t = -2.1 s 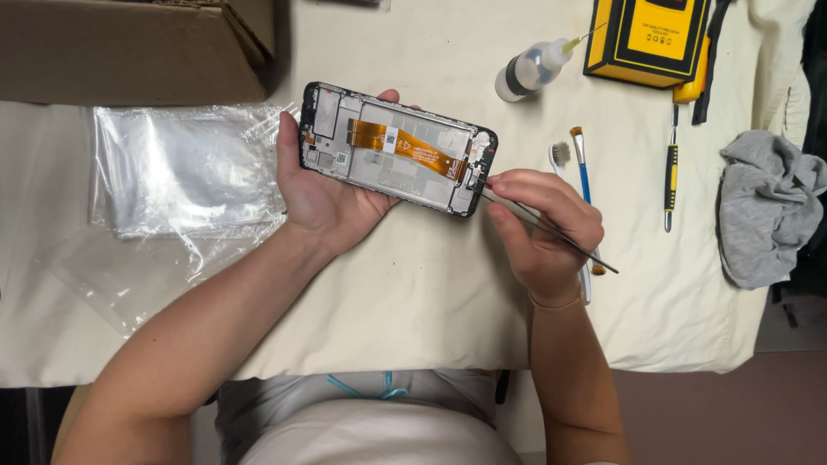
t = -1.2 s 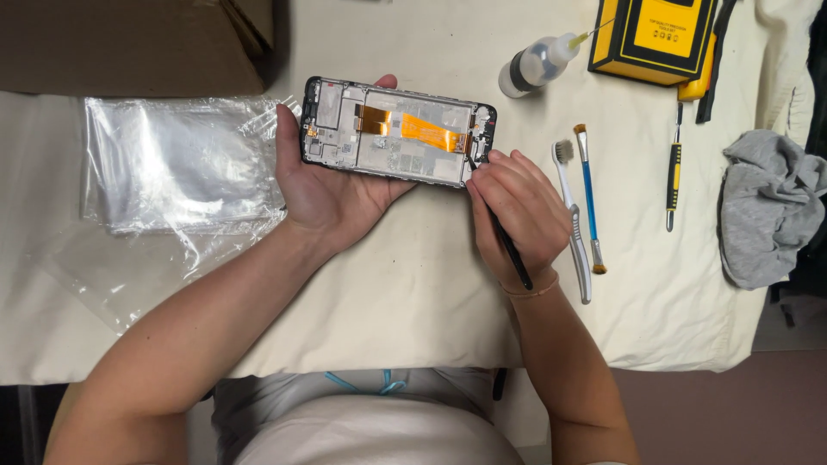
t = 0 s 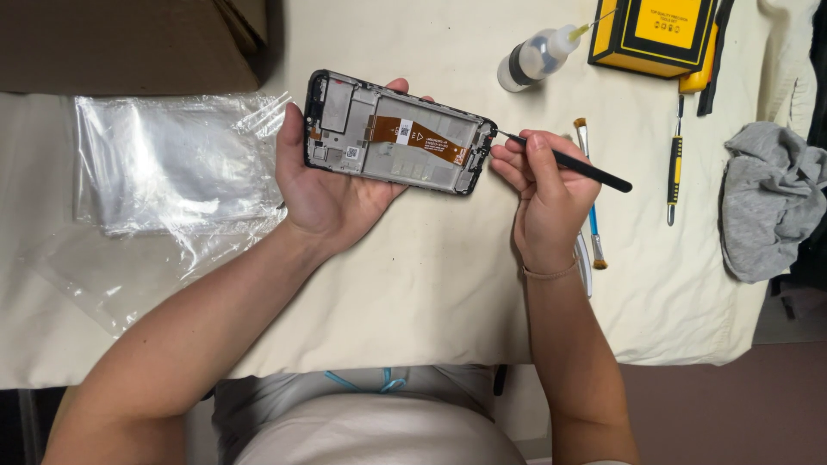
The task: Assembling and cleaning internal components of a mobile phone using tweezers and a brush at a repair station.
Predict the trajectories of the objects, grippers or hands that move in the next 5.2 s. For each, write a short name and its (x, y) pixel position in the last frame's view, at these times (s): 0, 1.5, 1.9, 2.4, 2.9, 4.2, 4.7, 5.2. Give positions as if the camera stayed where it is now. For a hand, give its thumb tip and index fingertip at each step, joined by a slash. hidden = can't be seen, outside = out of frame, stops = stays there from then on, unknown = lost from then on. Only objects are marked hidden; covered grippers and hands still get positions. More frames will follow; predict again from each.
phone frame with orange flex cable: (399, 133) (404, 138) (407, 139) (428, 142) (448, 149) (448, 155) stops
black tweezers: (565, 160) (556, 166) (556, 170) (572, 156) (493, 211) (453, 209) (449, 209) (470, 202)
left hand: (289, 106)/(401, 86) (313, 119)/(413, 98) (316, 120)/(415, 99) (343, 120)/(407, 89) (365, 123)/(423, 110) (373, 109)/(431, 134) (371, 107)/(430, 134) (377, 112)/(434, 127)
right hand: (536, 137)/(525, 138) (511, 145)/(508, 141) (509, 150)/(504, 142) (530, 130)/(527, 129) (433, 192)/(448, 182) (404, 181)/(409, 187) (399, 181)/(406, 186) (413, 185)/(426, 186)

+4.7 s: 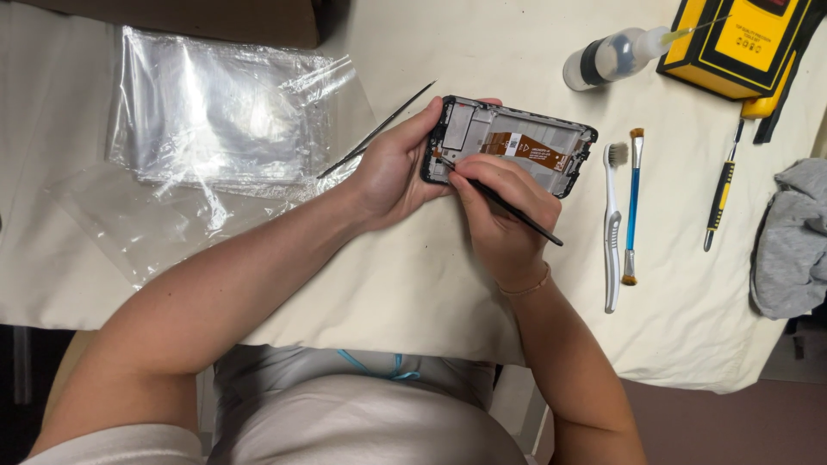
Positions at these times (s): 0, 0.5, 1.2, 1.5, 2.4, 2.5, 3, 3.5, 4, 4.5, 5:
phone frame with orange flex cable: (509, 146) (509, 148) (509, 146) (507, 147) (502, 146) (503, 148) (502, 155) (498, 147) (447, 194) (461, 187) (461, 187)
black tweezers: (503, 203) (524, 198) (544, 195) (529, 201) (546, 205) (564, 206) (558, 187) (600, 208) (686, 226) (676, 236) (676, 236)
needle-tip squeeze bottle: (611, 58) (611, 58) (611, 58) (611, 58) (611, 58) (611, 58) (611, 58) (611, 58) (611, 58) (620, 52) (573, 136)
left hand: (441, 83)/(495, 120) (443, 89)/(497, 114) (442, 90)/(498, 104) (439, 92)/(494, 101) (437, 89)/(494, 97) (441, 93)/(496, 100) (446, 99)/(501, 108) (435, 93)/(488, 101) (524, 103)/(492, 132) (433, 288)/(437, 126) (428, 292)/(442, 128)
right hand: (453, 166)/(460, 172) (465, 172)/(478, 174) (480, 170)/(484, 176) (476, 174)/(484, 170) (488, 172)/(498, 176) (513, 161)/(525, 159) (520, 144)/(527, 145) (552, 153)/(565, 159) (655, 226)/(661, 257) (574, 55)/(669, 14) (543, 141)/(601, 117)

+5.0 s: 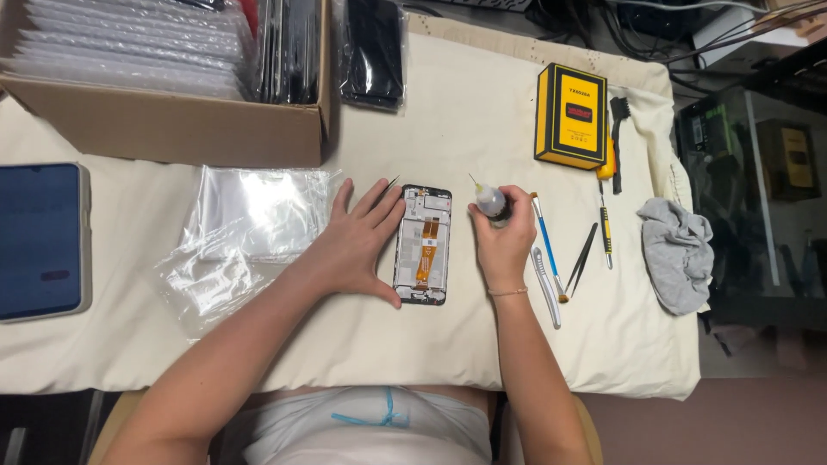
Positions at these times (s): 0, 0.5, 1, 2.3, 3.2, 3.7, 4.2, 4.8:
needle-tip squeeze bottle: (491, 201) (491, 203) (488, 200) (461, 222) (487, 227) (482, 230) (451, 239) (497, 209)
left hand: (410, 315)/(403, 204) (404, 260)/(403, 197) (380, 223)/(380, 202) (365, 214)/(353, 207) stops
right hand: (473, 208)/(503, 187) (500, 203)/(494, 190) (501, 200)/(490, 189) (481, 222)/(459, 211) (505, 223)/(486, 217) (500, 221)/(483, 220) (465, 230)/(447, 231) (485, 214)/(498, 191)

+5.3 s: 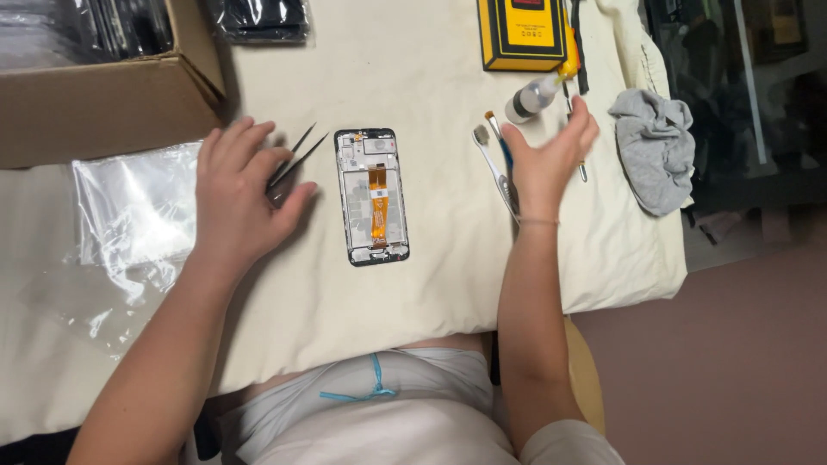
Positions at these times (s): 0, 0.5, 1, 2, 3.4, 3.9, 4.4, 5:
blue double-ended brush: (509, 160) (541, 154) (448, 119) (437, 129) (412, 146) (408, 129) (440, 170) (454, 169)
left hand: (315, 188)/(289, 159) (368, 278)/(342, 165) (366, 278)/(342, 166) (364, 277)/(343, 166) (364, 276)/(342, 166) stops
right hand: (506, 131)/(575, 98) (524, 135)/(528, 144) (425, 111)/(418, 133) (415, 119)/(405, 136) (383, 141)/(379, 158) (384, 125)/(378, 146) (404, 177)/(412, 170) (443, 181)/(441, 137)

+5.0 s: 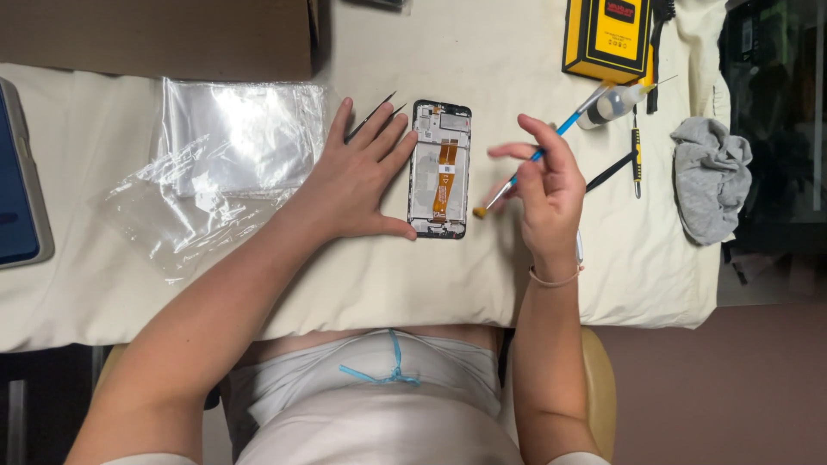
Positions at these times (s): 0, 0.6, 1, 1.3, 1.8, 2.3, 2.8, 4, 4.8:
blue double-ended brush: (543, 150) (488, 151) (497, 165) (499, 166) (516, 148) (490, 142) (499, 150) (491, 213) (524, 194)
right hand: (529, 160)/(531, 118) (470, 140)/(448, 147) (476, 158)/(456, 172) (479, 163)/(460, 178) (495, 142)/(474, 160) (471, 130)/(451, 142) (475, 141)/(455, 153) (467, 201)/(450, 213) (502, 191)/(482, 202)

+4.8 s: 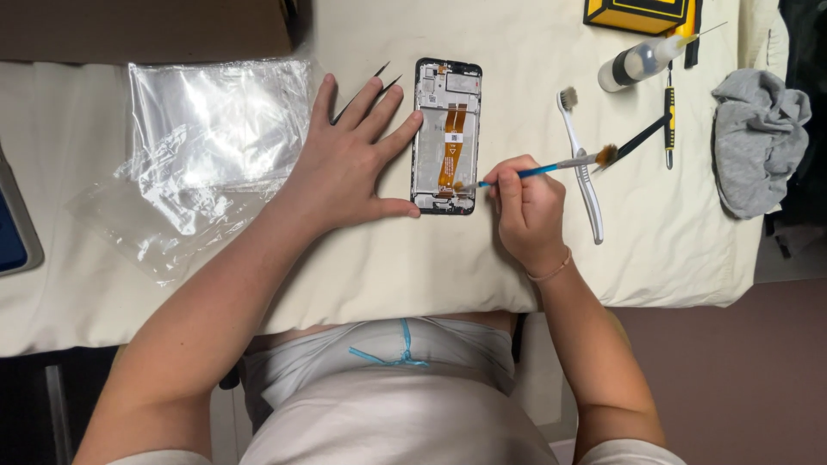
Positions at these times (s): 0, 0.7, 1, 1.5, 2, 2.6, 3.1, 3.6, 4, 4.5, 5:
phone frame with orange flex cable: (446, 137) (446, 137) (446, 137) (450, 130) (458, 113) (464, 111) (464, 111) (464, 111) (464, 111) (464, 111) (442, 104)
blue double-ended brush: (535, 171) (543, 151) (529, 150) (567, 181) (582, 172) (589, 166) (549, 183) (601, 168) (603, 173) (605, 172) (520, 210)
left hand: (420, 216)/(418, 114) (418, 216)/(418, 116) (421, 216)/(419, 112) (445, 215)/(421, 110) (475, 199)/(426, 110) (481, 195)/(429, 113) (483, 193)/(430, 109) (474, 193)/(428, 112) (476, 196)/(427, 111) (474, 193)/(427, 112) (427, 186)/(401, 84)
right hand: (510, 168)/(489, 181) (520, 142)/(500, 150) (508, 141)/(491, 148) (517, 175)/(519, 177) (543, 164)/(540, 166) (550, 158)/(548, 162) (508, 178)/(506, 176) (558, 160)/(563, 161) (561, 164)/(567, 165) (562, 161)/(570, 163) (473, 203)/(486, 199)

